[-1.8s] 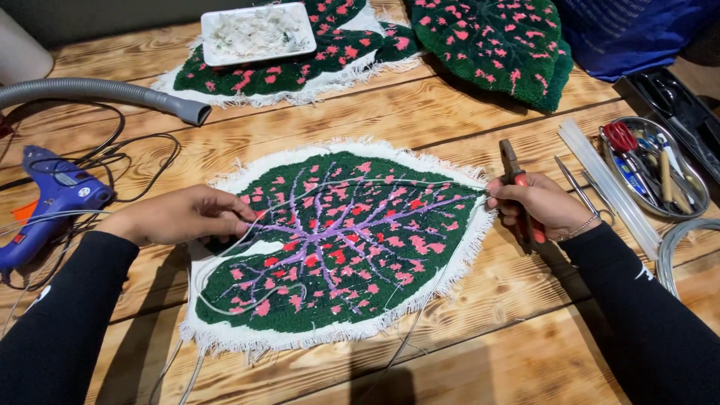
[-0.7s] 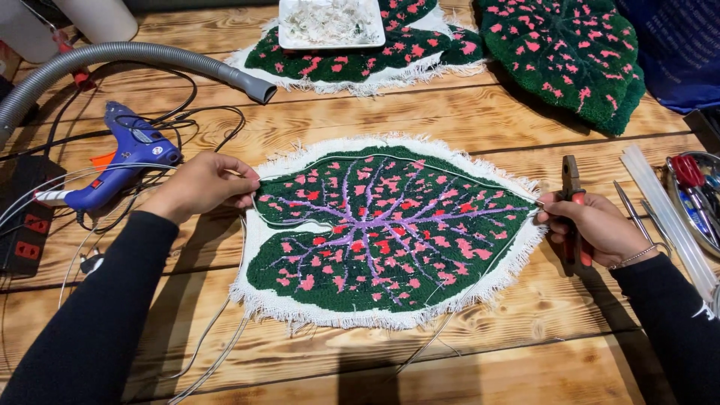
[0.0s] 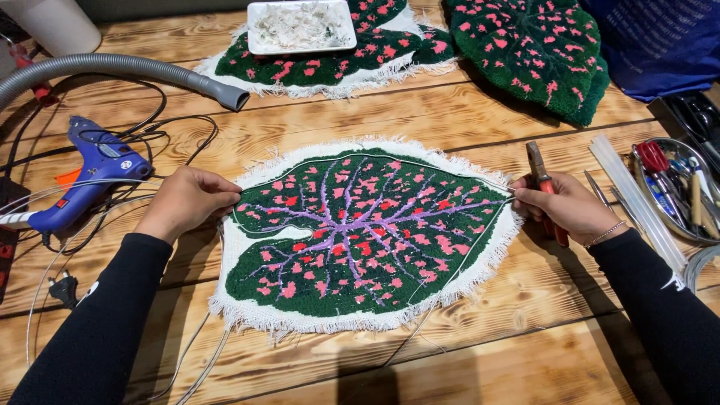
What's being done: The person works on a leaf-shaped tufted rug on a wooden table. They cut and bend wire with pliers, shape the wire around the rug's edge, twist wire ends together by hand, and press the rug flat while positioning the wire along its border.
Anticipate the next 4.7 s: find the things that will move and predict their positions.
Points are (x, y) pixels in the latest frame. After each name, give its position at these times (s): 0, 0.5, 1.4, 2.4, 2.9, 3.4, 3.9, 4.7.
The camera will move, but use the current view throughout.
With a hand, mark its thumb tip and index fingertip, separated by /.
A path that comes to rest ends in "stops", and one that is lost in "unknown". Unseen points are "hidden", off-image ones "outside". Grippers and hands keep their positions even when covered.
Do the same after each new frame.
red-handled pliers: (546, 191) (537, 194) (529, 191) (531, 188) (530, 185) (522, 189) stops
long bent silver wire: (349, 155) (345, 155) (333, 157) stops
left hand: (236, 200)/(237, 196) (232, 200)/(233, 198) (232, 200)/(233, 197) (228, 205)/(230, 202) (227, 207)/(227, 205) (227, 207)/(227, 203) (229, 199)/(228, 196) (277, 224)/(237, 212)
right hand: (517, 193)/(513, 193) (512, 200)/(506, 198) (503, 203)/(506, 202) (508, 197)/(502, 199) (505, 194)/(503, 194) (503, 200)/(500, 197) stops

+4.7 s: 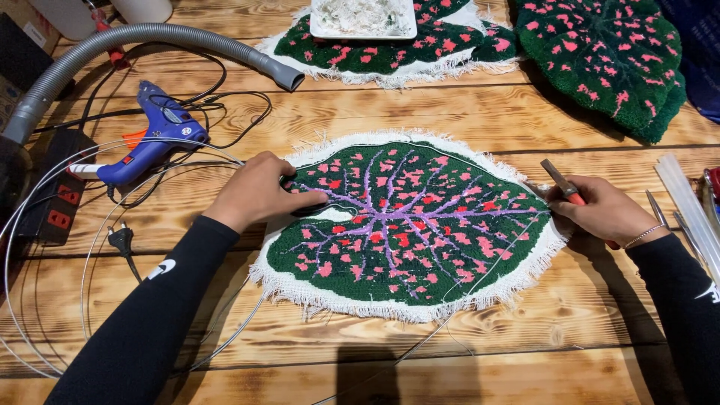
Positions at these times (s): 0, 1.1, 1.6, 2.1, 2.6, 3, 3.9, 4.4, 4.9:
long bent silver wire: (380, 143) (395, 139) (399, 138) (395, 138) (384, 141) (378, 143) (382, 142) stops
left hand: (323, 202)/(285, 186) (362, 214)/(293, 179) (364, 214)/(293, 180) (320, 189)/(295, 180) (277, 177)/(280, 169) (277, 176)/(280, 170) (328, 213)/(282, 190) (330, 212)/(287, 178) (317, 184)/(271, 179)

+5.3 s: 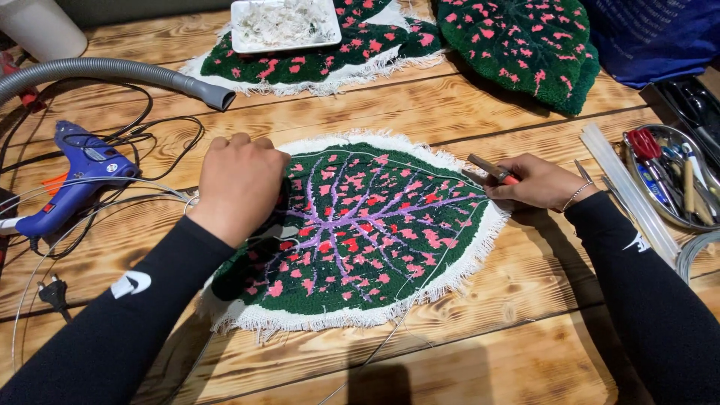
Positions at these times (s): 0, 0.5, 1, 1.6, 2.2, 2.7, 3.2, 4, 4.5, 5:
red-handled pliers: (510, 180) (509, 180) (510, 181) (506, 179) (510, 179) (535, 195) (523, 186) (522, 192) (513, 174) (506, 170)
long bent silver wire: (332, 151) (332, 148) (333, 150) (341, 160) (344, 156) (347, 159) (346, 158) (339, 158) stops
left hand: (270, 171)/(273, 171) (285, 158)/(288, 151) (295, 159)/(296, 155) (462, 224)/(463, 183) (471, 225)/(467, 180) (467, 213)/(467, 179) stops
right hand: (486, 194)/(489, 193) (488, 193)/(486, 186) (487, 193)/(487, 190) (489, 190)/(490, 189) (491, 190)/(495, 191) (537, 205)/(549, 194) (533, 198)/(519, 171) (541, 210)/(539, 187) (526, 170)/(509, 168) (510, 163)/(500, 164)

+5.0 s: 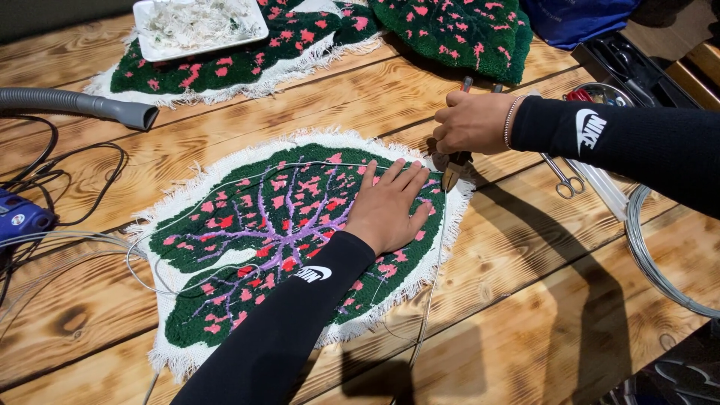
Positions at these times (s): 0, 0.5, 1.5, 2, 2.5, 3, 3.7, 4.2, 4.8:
red-handled pliers: (459, 155) (473, 158) (468, 181) (469, 192) (453, 217) (446, 224) (445, 225) (445, 224) (478, 199)
left hand: (428, 205)/(423, 169) (428, 206)/(424, 169) (432, 209)/(423, 169) (431, 209)/(424, 169) (429, 213)/(430, 195) (428, 215)/(430, 188) (427, 220)/(417, 203) (428, 218)/(425, 193) (434, 213)/(447, 185)
right hand: (462, 147)/(452, 150) (493, 156)/(462, 148) (483, 182)/(454, 167) (483, 195)/(455, 178) (463, 220)/(447, 202) (451, 223)/(433, 212) (462, 229)/(430, 213) (462, 225)/(442, 210) (492, 203)/(472, 179)

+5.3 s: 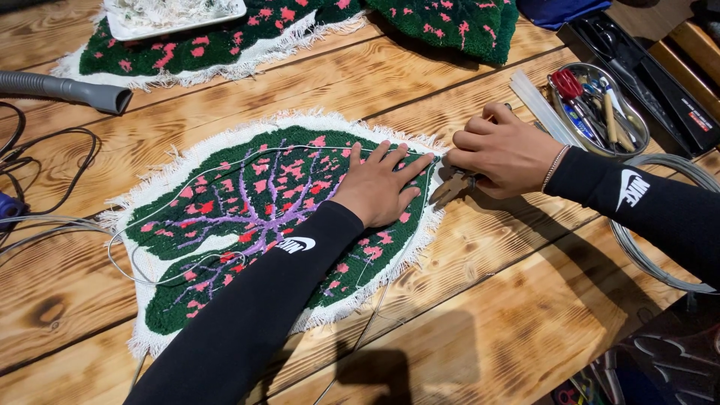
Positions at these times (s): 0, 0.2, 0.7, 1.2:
red-handled pliers: (464, 178) (460, 181) (441, 202) (434, 200)
left hand: (418, 191)/(432, 155) (417, 192)/(430, 156) (415, 192)/(420, 171) (413, 195)/(412, 179)
right hand: (477, 185)/(457, 159) (471, 190)/(452, 163) (446, 200)/(434, 182) (438, 192)/(418, 176)

